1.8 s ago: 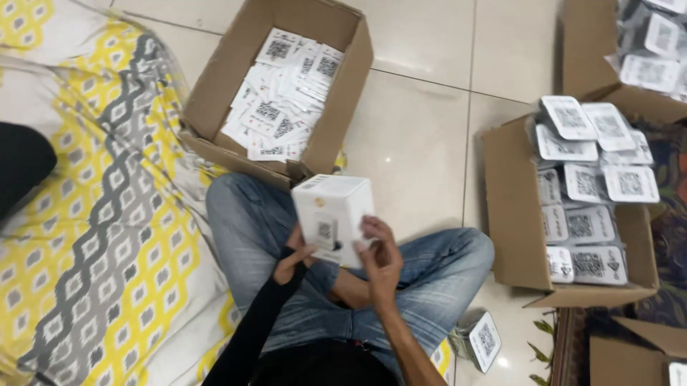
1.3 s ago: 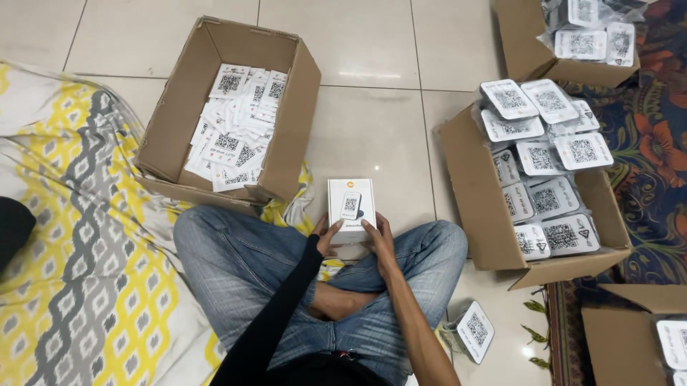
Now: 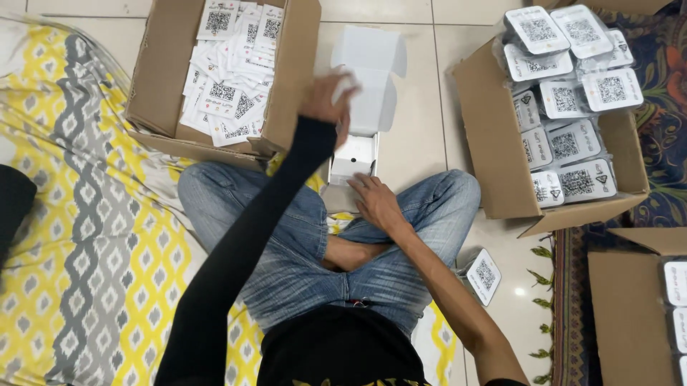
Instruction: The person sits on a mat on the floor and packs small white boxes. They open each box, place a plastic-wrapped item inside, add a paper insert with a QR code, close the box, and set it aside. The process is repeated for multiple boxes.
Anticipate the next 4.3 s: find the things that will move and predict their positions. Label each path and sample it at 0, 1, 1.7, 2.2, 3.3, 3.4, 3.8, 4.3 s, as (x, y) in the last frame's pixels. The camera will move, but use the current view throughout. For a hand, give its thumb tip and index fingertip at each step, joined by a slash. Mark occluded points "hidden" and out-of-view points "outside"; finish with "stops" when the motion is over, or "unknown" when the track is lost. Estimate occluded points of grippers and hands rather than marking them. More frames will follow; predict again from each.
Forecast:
plastic-wrapped QR device: (481, 277) (481, 277) (481, 277) (481, 277) (488, 278) (484, 280) (501, 276) (357, 177)
left hand: (346, 112)/(354, 89) (358, 160)/(367, 146) (361, 161)/(364, 154) (353, 167)/(362, 147) (492, 283)/(491, 240) (477, 303)/(483, 264) (472, 301)/(491, 248) (341, 205)/(342, 165)
right hand: (360, 204)/(351, 179) (359, 202)/(355, 183) (354, 200)/(352, 171) (362, 174)/(367, 134) (519, 280)/(538, 273) (508, 297)/(513, 289) (511, 291)/(514, 278) (366, 206)/(372, 166)

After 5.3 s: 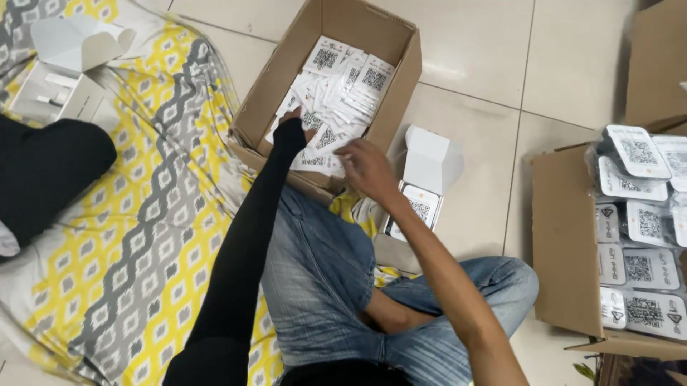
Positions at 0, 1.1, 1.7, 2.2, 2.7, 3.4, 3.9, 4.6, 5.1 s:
small white product box: (414, 212) (414, 212) (415, 210) (420, 216) (421, 218) (408, 221) (403, 222) (427, 208) (427, 208)
paper QR code insert: (308, 123) (429, 221) (431, 238) (431, 238) (431, 238) hidden hidden hidden hidden
left hand: (315, 132)/(298, 106) (398, 213)/(388, 213) (414, 170)/(392, 150) (395, 206)/(410, 176) (401, 220)/(416, 182) (388, 242)/(386, 211) (386, 245)/(388, 202) (405, 255)/(409, 252) (399, 249)/(403, 220)
right hand: (344, 161)/(337, 154) (426, 221)/(430, 225) (441, 187)/(458, 179) (446, 227)/(456, 196) (441, 226)/(456, 197) (414, 248)/(437, 217) (414, 263)/(434, 217) (415, 294)/(398, 275) (413, 255)/(422, 218)

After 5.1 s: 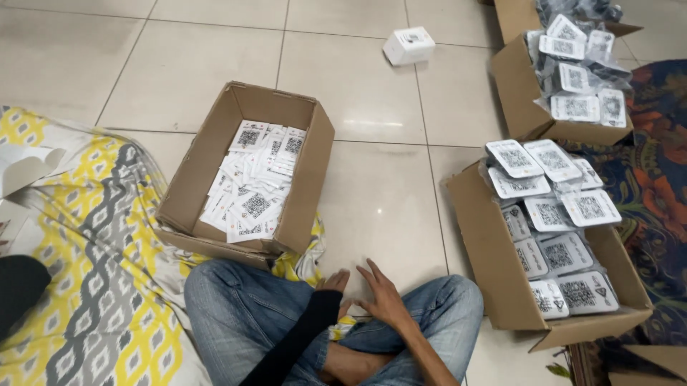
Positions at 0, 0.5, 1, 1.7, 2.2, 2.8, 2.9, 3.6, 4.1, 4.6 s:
plastic-wrapped QR device: (513, 158) (513, 158) (513, 158) (473, 270) (443, 380) (418, 363) (427, 358) outside outside outside
left hand: (351, 302)/(346, 271) (420, 287)/(431, 264) (485, 159)/(472, 134) (449, 279)/(442, 241) (429, 382)/(425, 375) (418, 348)/(416, 339) (421, 332)/(424, 329) outside/(496, 371) outside/(490, 374) (331, 364)/(335, 333)
right hand: (358, 303)/(357, 265) (538, 277)/(550, 258) (540, 202)/(547, 187) (492, 273)/(495, 251) (443, 370)/(443, 354) (427, 356)/(434, 332) (424, 375)/(454, 335) outside outside (404, 304)/(396, 289)

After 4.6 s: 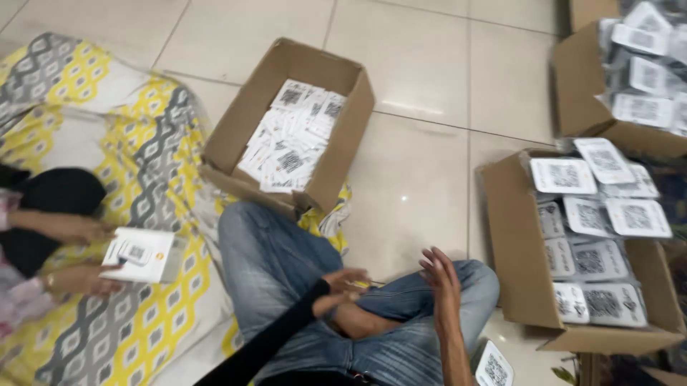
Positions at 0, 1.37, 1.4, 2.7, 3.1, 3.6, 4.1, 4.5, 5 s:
small white product box: (142, 255) (168, 273) (169, 272) (393, 166) (399, 161) (398, 209) (391, 216) stops
left hand: (355, 297)/(364, 273) (176, 308)/(190, 298) (174, 302)/(189, 292) (386, 165)/(382, 129) (393, 193)/(384, 163) (383, 218)/(371, 198) (384, 251)/(382, 208) (385, 237)/(390, 224) (401, 192)/(395, 174)
right hand: (438, 262)/(432, 249) (177, 258)/(191, 247) (178, 258)/(194, 247) (387, 230)/(389, 222) (409, 235)/(421, 229) (409, 234)/(417, 228) (404, 244)/(410, 240) (379, 274)/(381, 265) (379, 258)/(383, 226)

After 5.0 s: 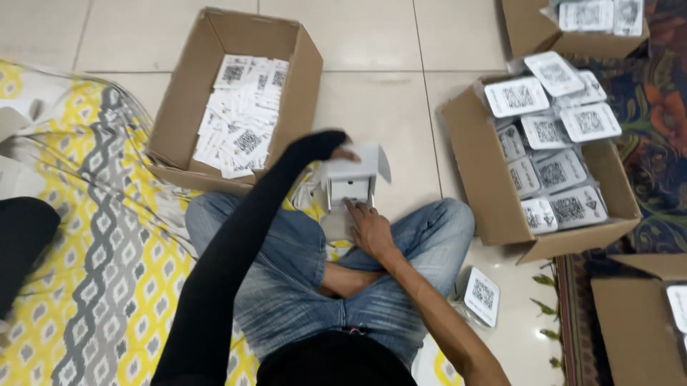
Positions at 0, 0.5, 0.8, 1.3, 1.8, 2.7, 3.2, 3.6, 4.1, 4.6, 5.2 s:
plastic-wrapped QR device: (480, 296) (480, 296) (480, 296) (480, 296) (480, 296) (480, 296) (480, 296) (480, 296) (480, 296) (470, 278) (350, 206)
small white product box: (351, 188) (344, 188) (343, 190) (346, 190) (344, 186) (344, 183) (350, 197) (345, 201) stops
left hand: (356, 161)/(346, 145) (344, 212)/(346, 193) (339, 212)/(345, 183) (347, 190)/(354, 181) (346, 189)/(349, 181) (346, 206)/(347, 187) (343, 205)/(348, 169) (341, 215)/(345, 180) (455, 269)/(459, 231) (457, 311)/(461, 248) (334, 231)/(338, 195)
right hand: (353, 230)/(348, 199) (351, 232)/(350, 210) (356, 236)/(350, 213) (355, 232)/(348, 215) (351, 227)/(346, 212) (352, 214)/(355, 208) (361, 205)/(355, 168) (362, 212)/(353, 175) (521, 310)/(542, 301) (487, 282)/(486, 267) (366, 230)/(366, 196)

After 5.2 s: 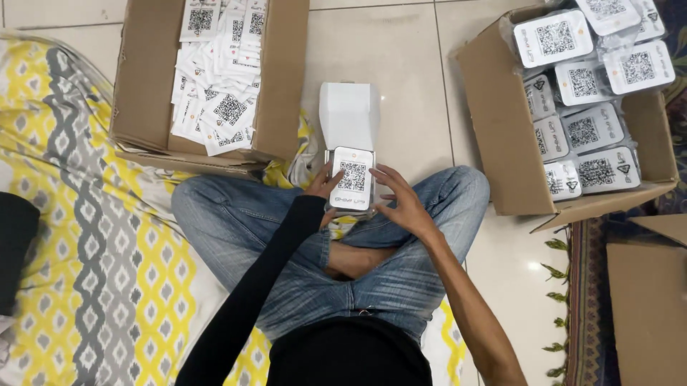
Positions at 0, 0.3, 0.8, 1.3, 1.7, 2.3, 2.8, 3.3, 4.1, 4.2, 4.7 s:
paper QR code insert: (229, 109) (229, 109) (229, 109) (198, 114) (218, 121) (251, 172) (350, 171) (331, 192) (331, 192) hidden hidden
left hand: (335, 208)/(338, 169) (332, 208)/(339, 173) (227, 115)/(201, 92) (207, 136)/(182, 118) (235, 131)/(208, 106) (275, 185)/(275, 176) (341, 172)/(325, 172) (328, 147)/(323, 112) (340, 174)/(335, 137) (348, 198)/(332, 142) (316, 198)/(338, 167)
right hand: (371, 211)/(370, 171) (360, 202)/(352, 188) (219, 125)/(216, 119) (231, 141)/(236, 134) (235, 162)/(227, 156) (306, 178)/(301, 164) (369, 166)/(380, 165) (366, 139)/(386, 111) (371, 178)/(373, 139) (357, 190)/(377, 138) (388, 192)/(361, 163)

